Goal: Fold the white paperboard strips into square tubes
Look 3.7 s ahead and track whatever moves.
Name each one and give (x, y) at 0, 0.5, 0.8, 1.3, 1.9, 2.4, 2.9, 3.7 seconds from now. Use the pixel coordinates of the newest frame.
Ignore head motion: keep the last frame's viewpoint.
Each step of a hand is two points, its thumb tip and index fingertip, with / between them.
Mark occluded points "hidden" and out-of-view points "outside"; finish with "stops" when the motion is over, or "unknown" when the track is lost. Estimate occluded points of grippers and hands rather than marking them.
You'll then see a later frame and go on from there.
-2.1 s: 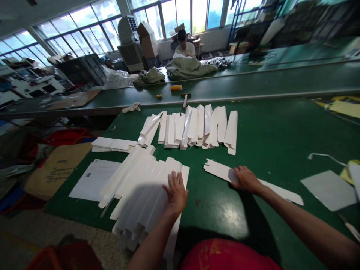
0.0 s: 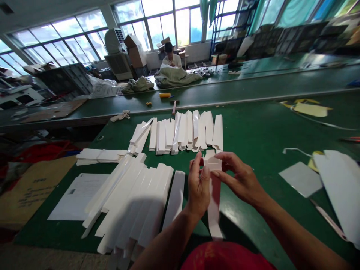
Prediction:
white paperboard strip box: (214, 191) (213, 196) (212, 198) (211, 201) (212, 201) (218, 201) (221, 203) hidden
large white paperboard sheet: (342, 191) (342, 191) (342, 191) (342, 191) (342, 191) (342, 191) (342, 191) outside
right hand: (214, 171)/(215, 160) (216, 168)/(219, 164) (217, 175)/(214, 172) (215, 175)/(215, 177) (212, 178)/(211, 184) (218, 191)/(227, 184) (216, 189)/(221, 182) (333, 190)/(358, 198)

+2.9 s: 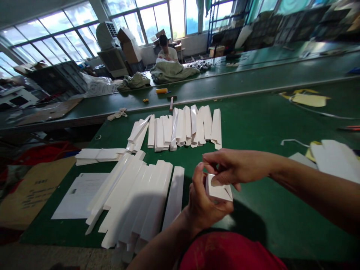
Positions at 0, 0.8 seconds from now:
large white paperboard sheet: (336, 161) outside
left hand: (224, 193)/(200, 164) (195, 177)/(195, 165)
right hand: (212, 182)/(218, 175) (329, 177)/(352, 184)

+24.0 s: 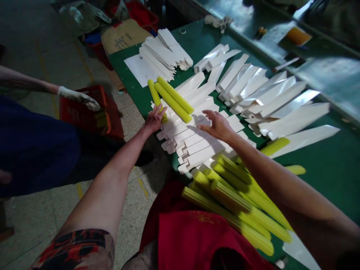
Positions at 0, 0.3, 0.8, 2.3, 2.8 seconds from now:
pile of yellow stick bundles: (239, 199) (247, 198) (250, 196) (232, 171) hidden
pair of yellow stick bundles: hidden hidden hidden (240, 139) (256, 91)
left hand: (159, 118)/(165, 108) (169, 132)/(170, 121) (201, 184)/(204, 172) (228, 100)/(221, 108) (260, 13)/(241, 41)
right hand: (196, 125)/(203, 113) (229, 193)/(233, 171) (238, 206)/(237, 194) unknown

